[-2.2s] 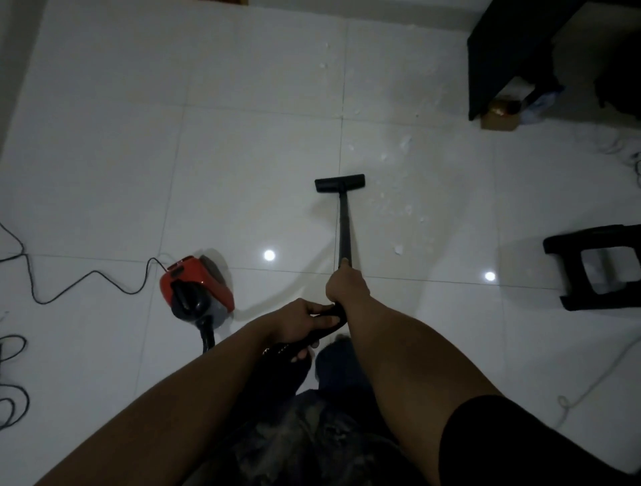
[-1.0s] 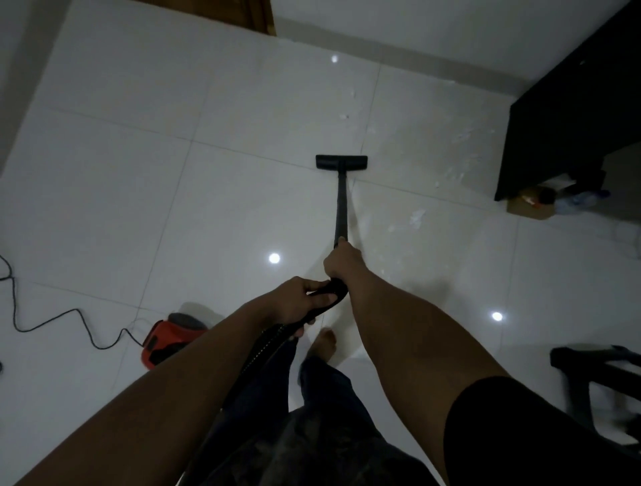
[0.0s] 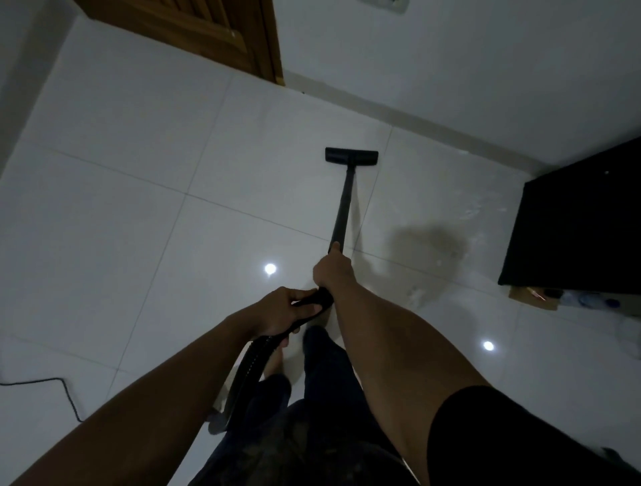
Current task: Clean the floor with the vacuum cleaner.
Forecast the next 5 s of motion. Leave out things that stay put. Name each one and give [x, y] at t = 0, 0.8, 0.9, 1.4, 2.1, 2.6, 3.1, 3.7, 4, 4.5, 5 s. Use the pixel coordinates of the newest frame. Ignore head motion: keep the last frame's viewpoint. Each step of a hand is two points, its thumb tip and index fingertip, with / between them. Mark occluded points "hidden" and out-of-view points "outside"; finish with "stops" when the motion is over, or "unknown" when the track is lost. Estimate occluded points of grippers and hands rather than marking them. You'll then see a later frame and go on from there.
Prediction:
black vacuum tube with floor nozzle: [343, 214] [364, 168] [367, 173] [374, 168] [349, 241] [332, 426] outside outside outside outside outside
black ribbed vacuum hose: [250, 366] [266, 304] [264, 310] [284, 298] [223, 413] outside outside outside outside outside outside
red and black vacuum cleaner body: hidden hidden hidden hidden hidden outside outside outside outside [195, 449] [195, 449]
left hand: [322, 306]/[320, 292] [330, 241]/[329, 223] [329, 249]/[327, 229] [347, 235]/[344, 218] [303, 352]/[309, 320] outside outside outside outside outside outside
right hand: [326, 270]/[341, 240] [339, 213]/[359, 193] [340, 220]/[361, 199] [351, 211]/[370, 192] [323, 275]/[344, 268] [298, 475]/[326, 443] outside outside outside outside outside

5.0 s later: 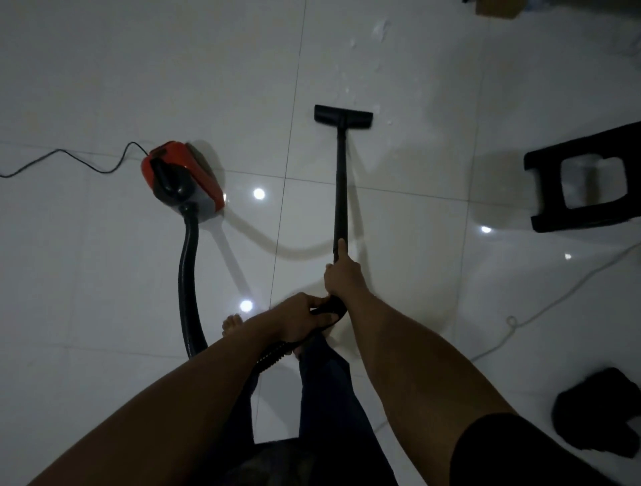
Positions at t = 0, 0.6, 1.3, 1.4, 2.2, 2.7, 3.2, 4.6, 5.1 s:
black vacuum tube with floor nozzle: [342, 200] [340, 102] outside outside outside outside outside outside [391, 162]
black ribbed vacuum hose: [193, 336] [164, 227] [273, 46] [277, 19] outside outside outside [267, 110] [262, 302]
red and black vacuum cleaner body: [181, 180] [181, 180] outside outside hidden hidden hidden [208, 10] [209, 151]
left hand: [336, 312]/[331, 306] [334, 186]/[325, 194] outside/[343, 13] outside outside outside outside [367, 44]/[365, 50] [367, 264]/[365, 246]
right hand: [331, 264]/[344, 237] [333, 167]/[344, 139] [341, 17]/outside outside outside outside outside [365, 30]/[380, 26] [374, 204]/[385, 193]

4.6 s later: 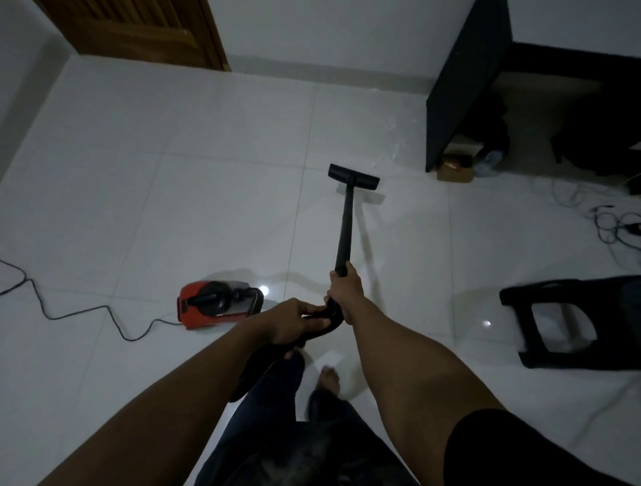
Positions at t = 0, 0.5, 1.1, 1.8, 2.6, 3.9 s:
black vacuum tube with floor nozzle: [346, 235] [357, 381] outside [387, 463] [391, 316] [394, 135]
black ribbed vacuum hose: [250, 373] outside outside outside [320, 474] [330, 185]
red and black vacuum cleaner body: [214, 304] [204, 405] outside [241, 328] stops
left hand: [327, 320]/[329, 308] outside/[332, 484] outside outside [396, 410]/[383, 403] [383, 153]/[378, 163]
right hand: [333, 274]/[346, 263] [343, 424]/[355, 404] outside outside [386, 362]/[390, 333] [380, 161]/[392, 153]

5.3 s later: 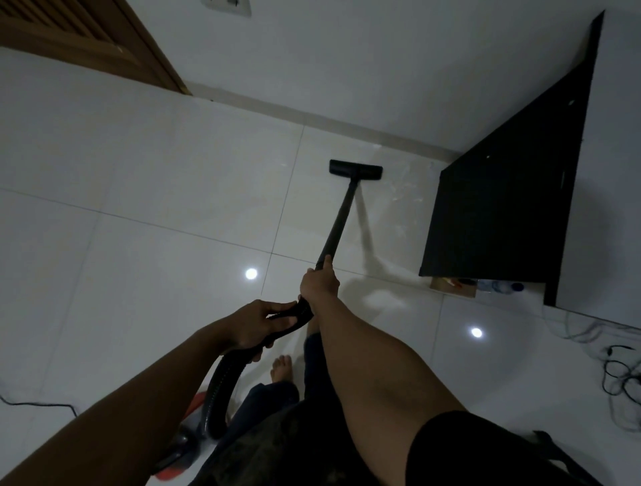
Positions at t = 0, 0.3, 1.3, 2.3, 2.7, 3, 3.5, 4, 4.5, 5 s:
black vacuum tube with floor nozzle: [337, 230] [356, 212] [351, 240] outside outside outside outside outside outside outside
black ribbed vacuum hose: [226, 373] [251, 359] [231, 419] outside outside outside outside outside outside outside
red and black vacuum cleaner body: [186, 441] [186, 441] [186, 441] outside outside outside outside [198, 444] stops
left hand: [295, 316]/[298, 301] [314, 301]/[314, 284] [310, 347]/[312, 322] outside outside outside outside outside outside outside
right hand: [312, 270]/[331, 254] [327, 257]/[347, 239] [331, 280]/[344, 267] outside outside outside outside outside outside outside

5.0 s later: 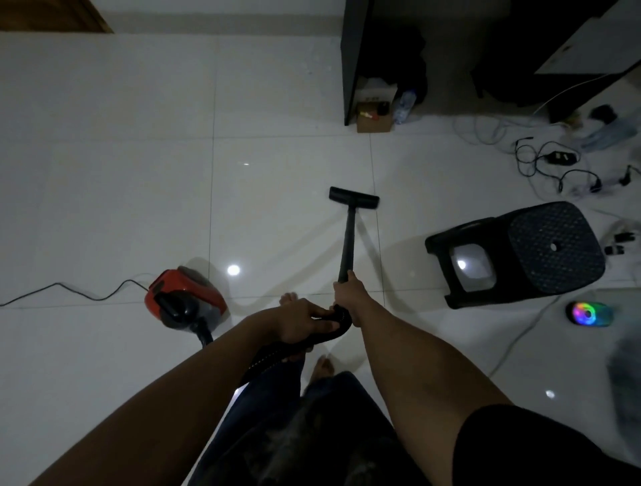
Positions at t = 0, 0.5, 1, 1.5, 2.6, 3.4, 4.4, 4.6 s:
black vacuum tube with floor nozzle: [348, 251] [299, 209] [294, 162] [309, 76] outside outside outside outside
black ribbed vacuum hose: [252, 369] [207, 299] [209, 245] [245, 134] [223, 6] outside outside outside
red and black vacuum cleaner body: [185, 300] [185, 300] [185, 300] [176, 121] [202, 15] [227, 268] stops
left hand: [335, 322]/[332, 314] [282, 261]/[283, 267] [280, 201]/[283, 210] [305, 89]/[304, 102] outside outside outside outside
right hand: [336, 283]/[349, 269] [289, 238]/[302, 227] [287, 192]/[298, 183] [303, 100]/[314, 97] [283, 4]/outside outside outside outside/[304, 0]

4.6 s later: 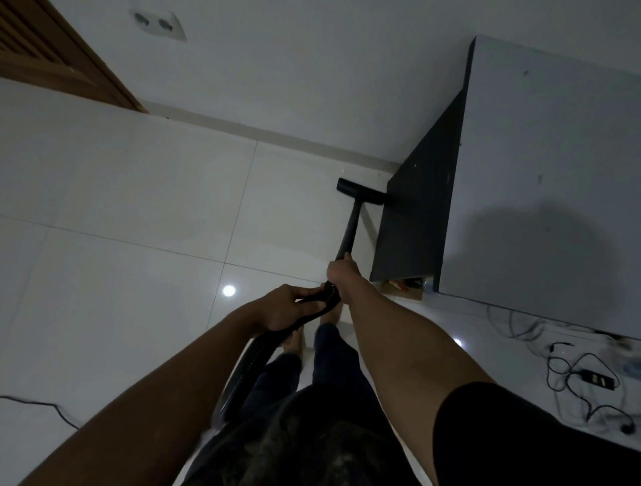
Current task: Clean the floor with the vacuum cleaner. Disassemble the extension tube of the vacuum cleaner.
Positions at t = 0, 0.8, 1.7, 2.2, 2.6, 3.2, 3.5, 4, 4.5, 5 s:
black vacuum tube with floor nozzle: [349, 238] [352, 211] [319, 190] [260, 212] [152, 259] outside outside outside outside outside
black ribbed vacuum hose: [250, 365] [263, 332] [243, 312] [169, 356] [18, 446] outside outside outside outside outside
left hand: [322, 301]/[324, 287] [321, 271]/[320, 260] [293, 245]/[291, 232] [233, 275]/[238, 260] [91, 336]/[98, 311] outside outside outside outside outside
right hand: [330, 272]/[350, 261] [331, 242]/[341, 231] [300, 219]/[308, 207] [250, 241]/[260, 231] [146, 285]/[155, 287] outside outside outside outside outside

